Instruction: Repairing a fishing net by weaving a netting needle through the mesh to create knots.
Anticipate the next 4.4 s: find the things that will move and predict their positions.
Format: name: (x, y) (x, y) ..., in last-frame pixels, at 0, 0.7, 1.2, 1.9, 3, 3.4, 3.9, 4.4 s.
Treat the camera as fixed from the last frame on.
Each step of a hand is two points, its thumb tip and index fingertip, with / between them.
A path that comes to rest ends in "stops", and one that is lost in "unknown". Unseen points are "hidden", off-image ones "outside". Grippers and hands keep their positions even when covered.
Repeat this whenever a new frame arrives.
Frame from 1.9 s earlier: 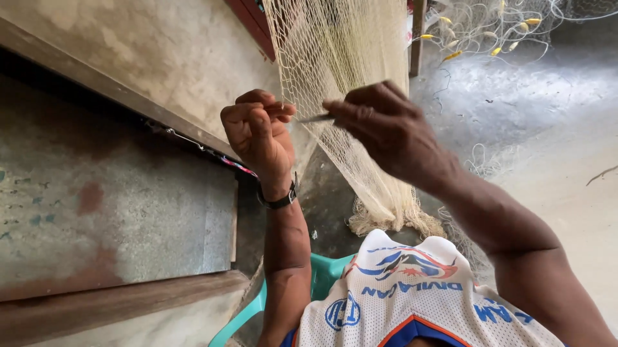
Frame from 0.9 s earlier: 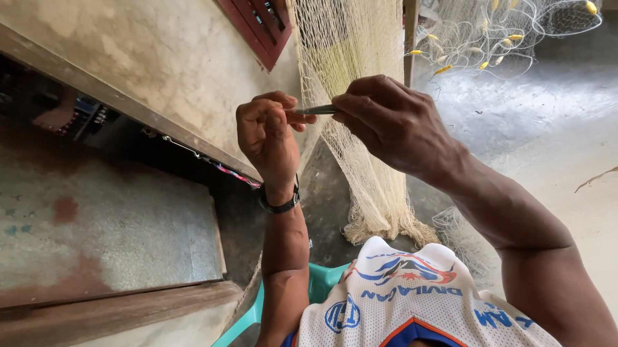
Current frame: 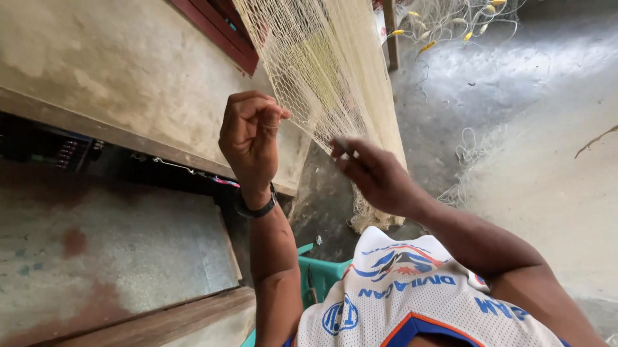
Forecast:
gray netting needle: (343, 147) (312, 216) (328, 136) (310, 185) (317, 208) (323, 213) (354, 201) (351, 177)
cream mesh fishing net: (338, 92) (336, 120) (340, 111) (333, 119) (341, 99) (350, 103) (340, 112) (319, 137)
left hand: (272, 105)/(274, 107) (246, 89)/(248, 96) (256, 76)/(258, 80) (226, 90)/(224, 89) (274, 85)/(264, 90) (308, 90)/(303, 67) (286, 119)/(283, 116) (275, 125)/(274, 120)
right hand: (338, 156)/(331, 147) (314, 219)/(305, 209) (328, 145)/(329, 149) (311, 187)/(298, 171) (315, 211)/(299, 189) (322, 215)/(303, 196) (349, 202)/(334, 188) (341, 178)/(332, 169)

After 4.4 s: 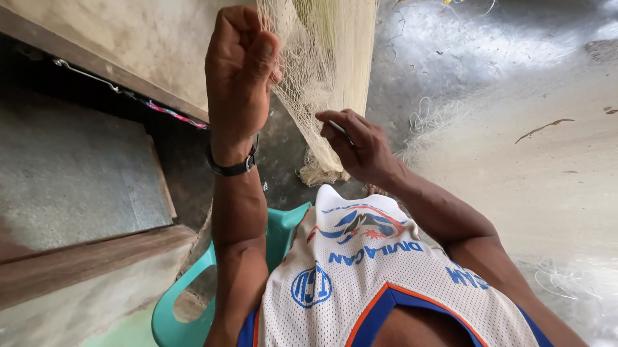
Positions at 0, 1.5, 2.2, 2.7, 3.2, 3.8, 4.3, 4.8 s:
gray netting needle: (340, 130) (294, 175) (383, 75) (319, 19) (297, 3) (383, 31) (232, 260) (286, 4)
cream mesh fishing net: (323, 72) (370, 43) (355, 27) outside outside (347, 40) (346, 36) (333, 86)
left hand: (269, 39)/(264, 32) (300, 29)/(273, 17) (275, 40)/(264, 34) (274, 58)/(266, 54) (311, 61)/(314, 57) (281, 29)/(282, 22) (227, 24)/(228, 18) (216, 34)/(221, 17)
right hand: (329, 130)/(319, 117) (296, 180)/(276, 150) (370, 101)/(363, 67) (314, 23)/(317, 3) (320, 4)/outside (397, 55)/(381, 41) (265, 244)/(229, 238) (304, 7)/outside

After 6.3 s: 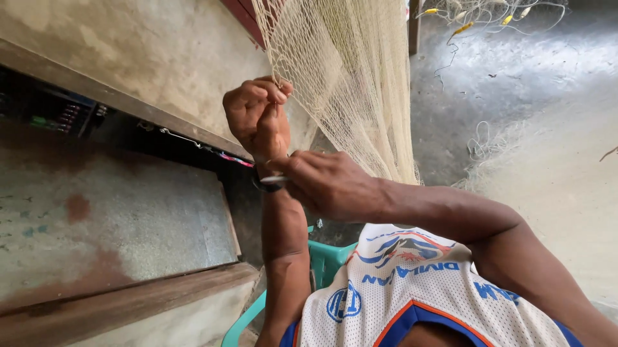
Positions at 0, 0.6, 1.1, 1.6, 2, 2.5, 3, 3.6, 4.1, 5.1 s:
gray netting needle: (280, 178) (255, 205) (283, 202) (287, 198) (332, 75) (322, 76) (339, 92) (327, 77) (324, 63) (369, 76)
cream mesh fishing net: (357, 92) (351, 94) (350, 89) (361, 78) (355, 114) (360, 29) (377, 7) (365, 114) (368, 116) (368, 47)
left hand: (273, 104)/(263, 96) (271, 110)/(249, 105) (279, 113)/(258, 111) (283, 106)/(281, 98) (265, 81)/(268, 81) (284, 74)/(287, 72) (314, 63)/(317, 64) (280, 65)/(285, 64) (276, 69)/(279, 72) (290, 60)/(293, 63)
right hand: (282, 186)/(275, 170) (262, 207)/(245, 180) (282, 209)/(292, 199) (292, 208)/(271, 179) (344, 79)/(331, 62) (337, 80)/(334, 70) (339, 93)/(333, 75) (334, 71)/(324, 68) (325, 62)/(317, 53) (368, 91)/(362, 76)

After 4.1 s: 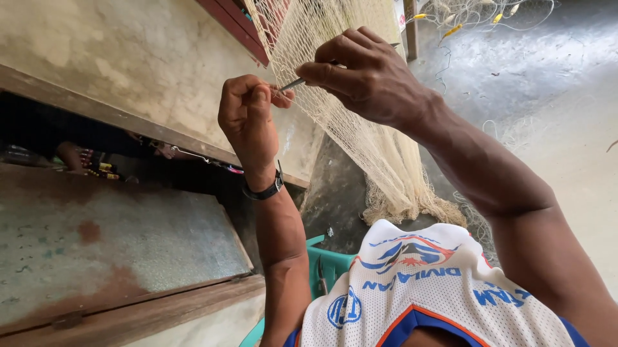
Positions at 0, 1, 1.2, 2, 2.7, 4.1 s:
gray netting needle: (307, 79) (351, 88) (332, 116) (310, 194) (317, 180) (321, 85)
cream mesh fishing net: (352, 125) (348, 61) (351, 77) (332, 99) (341, 83) (349, 121)
left hand: (261, 88)/(265, 90) (276, 78)/(278, 81) (269, 76)/(270, 73) (251, 67)/(256, 72) (309, 88)/(297, 84) (293, 99)/(295, 91)
right hand: (308, 78)/(299, 70) (352, 102)/(344, 88) (318, 124)/(315, 119) (308, 191)/(302, 183) (323, 188)/(296, 163) (336, 75)/(325, 76)

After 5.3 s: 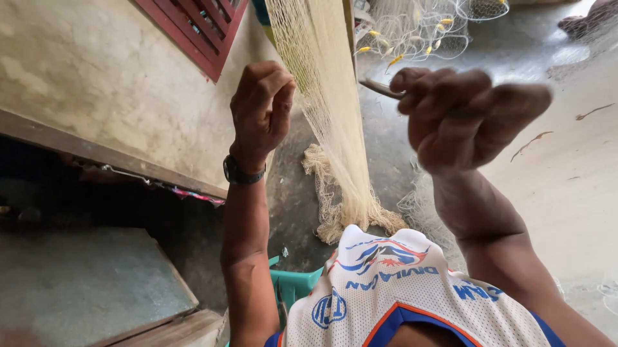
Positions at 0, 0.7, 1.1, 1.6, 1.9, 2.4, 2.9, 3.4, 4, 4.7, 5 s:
gray netting needle: (391, 92) (444, 64) (454, 61) (441, 70) (428, 50) (449, 96) (454, 107) (461, 146) (451, 162) (422, 238) (352, 304)
cream mesh fishing net: (328, 101) (315, 120) (304, 122) (297, 126) (301, 128) (305, 124) (322, 112) (317, 111) (328, 109) (372, 101) (367, 96)
left hand: (287, 86)/(291, 78) (269, 115)/(266, 109) (239, 116)/(230, 111) (235, 121)/(233, 116) (241, 123)/(231, 124) (236, 129)/(239, 139) (267, 136)/(269, 136) (251, 114)/(256, 108) (250, 100)/(249, 98) (334, 83)/(307, 60) (316, 68)/(292, 64)
right hand: (467, 98)/(493, 102) (525, 55)/(513, 43) (538, 56)/(525, 42) (516, 33)/(502, 33) outside (514, 47)/(496, 47) (456, 103)/(449, 92) (459, 157)/(452, 137) (452, 172)/(440, 157) (426, 247)/(409, 232) (367, 303)/(340, 289)

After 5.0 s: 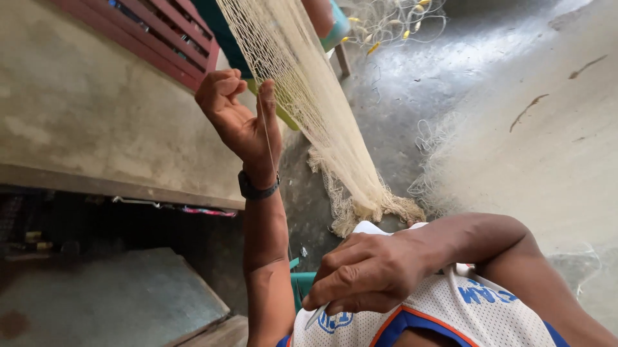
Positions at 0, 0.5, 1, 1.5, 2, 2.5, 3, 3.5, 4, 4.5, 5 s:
gray netting needle: (319, 313) outside hidden hidden hidden (237, 126) (418, 58) (222, 313) (242, 128) (229, 136) (242, 124)
cream mesh fishing net: (319, 101) (286, 119) (299, 116) (280, 115) (269, 122) (249, 87) (277, 119) (282, 122) (283, 154) (264, 76) (257, 73)
left hand: (266, 83)/(239, 84) (225, 116)/(205, 128) (258, 129)/(253, 134) (211, 141)/(212, 138) (207, 143)/(220, 141) (236, 150)/(243, 144) (223, 139)/(232, 133) (222, 140)/(210, 138) (208, 153)/(207, 146) (213, 140)/(215, 126) (208, 136)/(214, 123)
right hand: (334, 311)/(305, 300) outside/(260, 345) outside (375, 221)/(360, 213) (315, 102)/(308, 90) (240, 133)/(237, 112) (439, 47)/(429, 36) (249, 295)/(218, 297) (257, 130)/(241, 121) (244, 134)/(223, 115) (260, 119)/(242, 112)

